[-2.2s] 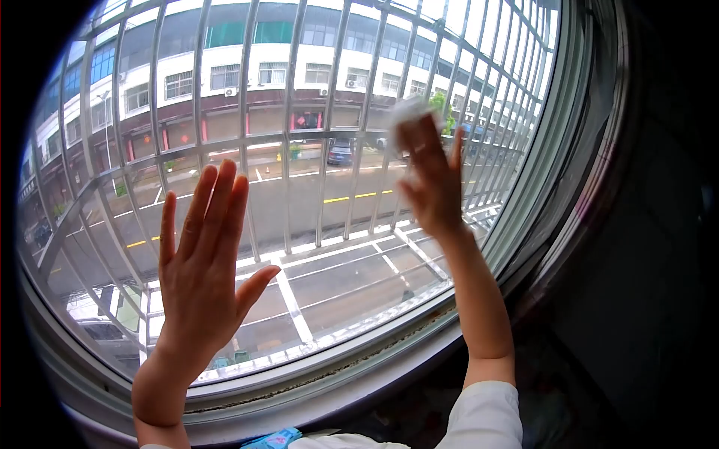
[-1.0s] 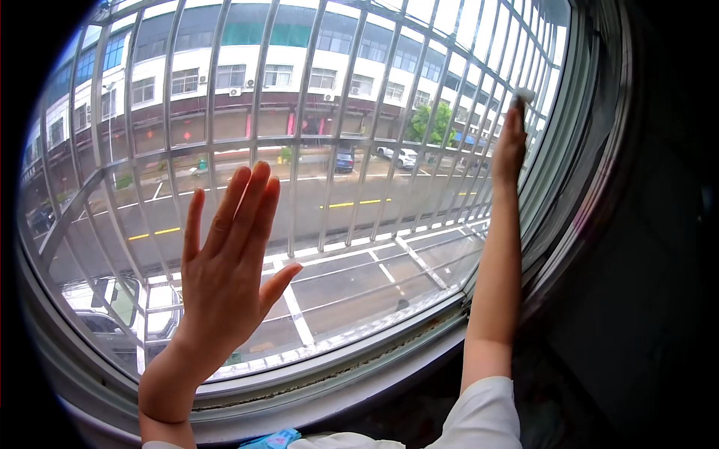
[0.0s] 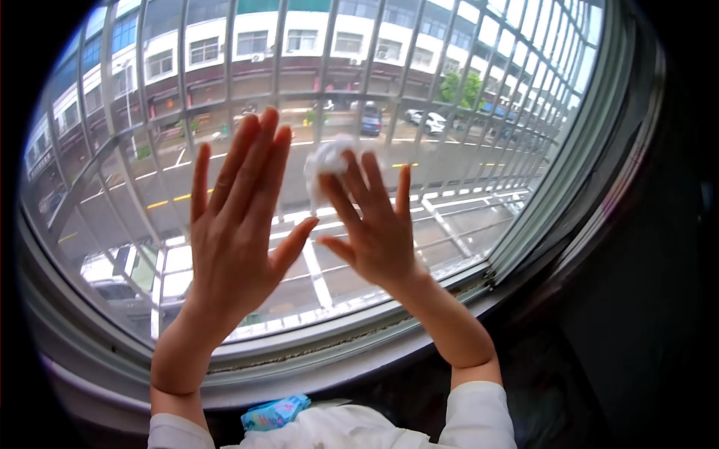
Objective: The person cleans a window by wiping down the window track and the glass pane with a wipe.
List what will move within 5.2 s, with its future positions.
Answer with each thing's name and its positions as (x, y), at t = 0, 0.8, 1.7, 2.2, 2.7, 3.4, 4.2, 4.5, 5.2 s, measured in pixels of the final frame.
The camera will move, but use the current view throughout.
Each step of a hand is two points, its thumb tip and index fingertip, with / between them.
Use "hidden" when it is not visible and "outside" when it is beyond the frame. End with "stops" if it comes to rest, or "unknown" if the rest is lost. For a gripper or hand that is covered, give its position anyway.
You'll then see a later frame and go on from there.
crumpled white wipe: (333, 164) (273, 274) (343, 219) (316, 304) (455, 236) (453, 225) (377, 295) (440, 281) (290, 333)
left hand: (301, 227)/(287, 140) (303, 317)/(284, 277) (344, 285)/(341, 246) (327, 341)/(317, 311) (365, 336)/(361, 293) (281, 341)/(264, 308) unknown
right hand: (313, 238)/(318, 173) (274, 313)/(268, 283) (306, 271)/(331, 234) (298, 337)/(308, 307) (420, 257)/(451, 237) (422, 251)/(447, 224) (346, 321)/(372, 294) (425, 290)/(443, 277) (292, 346)/(288, 335)

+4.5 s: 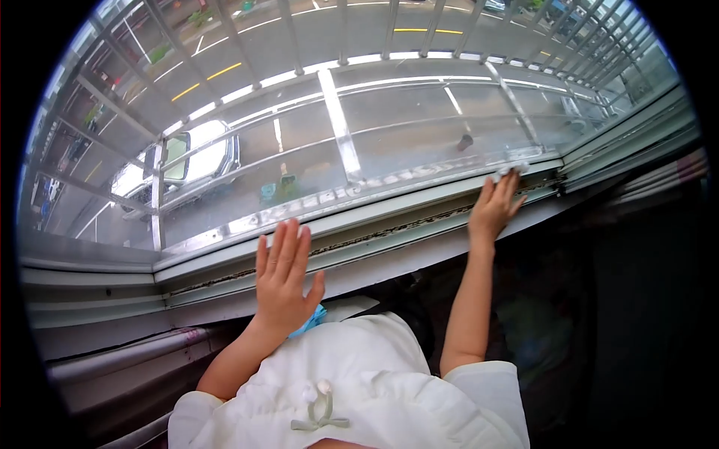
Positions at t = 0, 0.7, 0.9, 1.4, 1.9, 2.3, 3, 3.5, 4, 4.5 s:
crumpled white wipe: (509, 171) (298, 229) (303, 229) (362, 212) (231, 252) (356, 215) (174, 273) (220, 258) (349, 213) (192, 266)
left hand: (315, 272)/(306, 230) (294, 272)/(285, 242) (273, 270)/(265, 247) (260, 274)/(255, 257) (223, 289)/(218, 280) (234, 286)/(230, 275) (194, 312)/(178, 293) (250, 296)/(224, 263) (359, 271)/(352, 225) (213, 305)/(189, 274)
right hand: (488, 178)/(512, 167) (300, 248)/(294, 233) (312, 242)/(306, 231) (362, 223)/(359, 214) (242, 267)/(227, 254) (360, 224)/(350, 216) (191, 288)/(171, 272) (247, 281)/(233, 263) (346, 239)/(347, 219) (215, 291)/(198, 274)

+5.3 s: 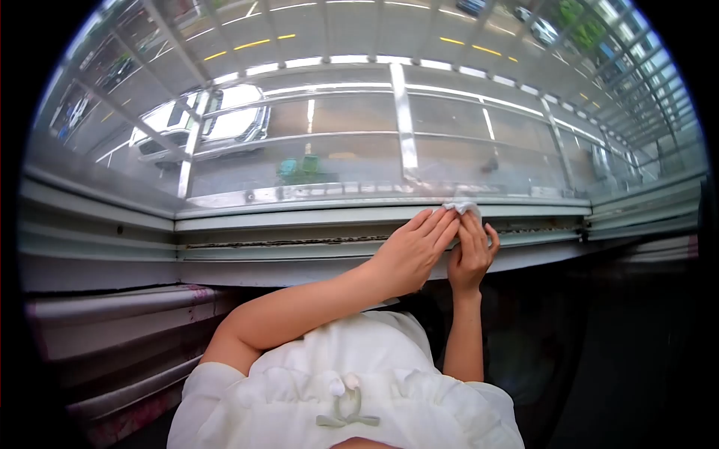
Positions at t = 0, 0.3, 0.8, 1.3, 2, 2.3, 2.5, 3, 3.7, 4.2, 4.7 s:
crumpled white wipe: (463, 209) (449, 208) (365, 210) (515, 211) (588, 209) (564, 214) (590, 215) (566, 210) (423, 207) (425, 209) (274, 216)
left hand: (428, 253)/(454, 219) (412, 246)/(439, 213) (348, 247)/(358, 222) (406, 255)/(432, 219) stops
right hand: (463, 236)/(457, 221) (437, 227)/(443, 217) (368, 233)/(367, 220) (517, 219)/(515, 213) (589, 212)/(589, 209) (567, 215)/(566, 213) (593, 216)/(592, 213) (561, 214)/(565, 208) (417, 230)/(417, 220) (418, 228)/(425, 217) (285, 241)/(277, 226)

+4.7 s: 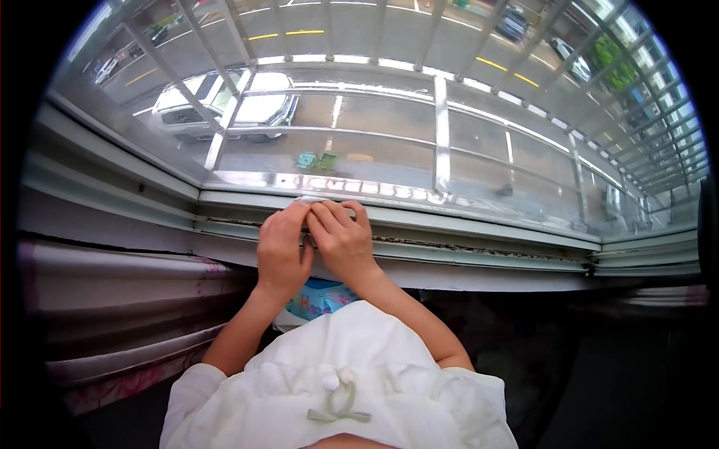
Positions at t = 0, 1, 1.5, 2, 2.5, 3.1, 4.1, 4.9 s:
crumpled white wipe: (310, 202) (255, 196) (421, 218) (531, 239) (505, 238) (480, 226) (563, 265) (518, 257)
left hand: (306, 238)/(308, 205) (340, 291)/(350, 286) (365, 287)/(376, 284) (371, 285)/(384, 282) (386, 266)/(400, 262) (393, 267)/(407, 260) (350, 254)/(359, 237) (351, 254)/(358, 237)
right hand: (316, 229)/(311, 213) (265, 218)/(250, 202) (421, 229)/(416, 223) (530, 243)/(532, 240) (516, 243)/(524, 235) (476, 236)/(484, 224) (562, 271)/(565, 266) (520, 266)/(518, 257)

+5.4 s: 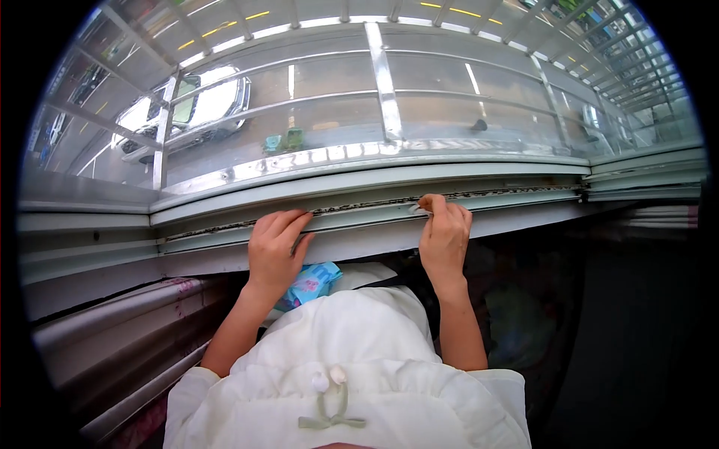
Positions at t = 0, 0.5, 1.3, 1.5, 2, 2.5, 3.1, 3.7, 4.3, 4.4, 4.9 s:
crumpled white wipe: (418, 207) (360, 215) (359, 218) (359, 222) (367, 207) (357, 206) (346, 204) (321, 208) (338, 228) (332, 231) (344, 225)
left hand: (307, 236)/(308, 217) (305, 237)/(306, 217) (352, 232)/(353, 204) (349, 225)/(345, 211) (310, 220)/(310, 210) (280, 227)/(279, 218) (272, 229)/(270, 221) (271, 232)/(267, 223) (330, 261)/(314, 207) (330, 259)/(320, 216) (311, 239)/(309, 227)
right hand: (434, 216)/(424, 204) (381, 224)/(368, 214) (379, 221)/(382, 202) (376, 226)/(375, 204) (387, 212)/(380, 203) (375, 217)/(366, 209) (363, 214)/(352, 212) (320, 218)/(328, 209) (350, 230)/(349, 212) (344, 236)/(345, 214) (373, 229)/(365, 218)

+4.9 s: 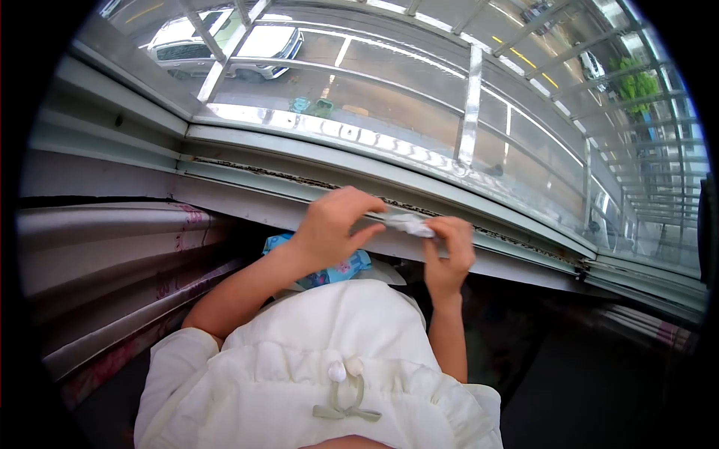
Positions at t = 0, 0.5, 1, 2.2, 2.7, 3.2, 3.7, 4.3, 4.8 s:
crumpled white wipe: (409, 224) (408, 209) (343, 202) (404, 219) (479, 248) (387, 210) (469, 250) (382, 205) (485, 239)
left hand: (373, 225)/(379, 213) (295, 183)/(295, 177) (319, 226)/(333, 204) (386, 247)/(416, 219) (464, 255)/(476, 241) (366, 222)/(373, 210) (451, 255)/(477, 233) (365, 218)/(370, 210) (435, 253)/(465, 243)
right hand: (427, 237)/(430, 226) (422, 228)/(421, 220) (341, 220)/(344, 206) (413, 237)/(412, 222) (477, 249)/(482, 241) (380, 233)/(381, 220) (471, 249)/(473, 243) (369, 229)/(374, 222) (494, 245)/(498, 248)

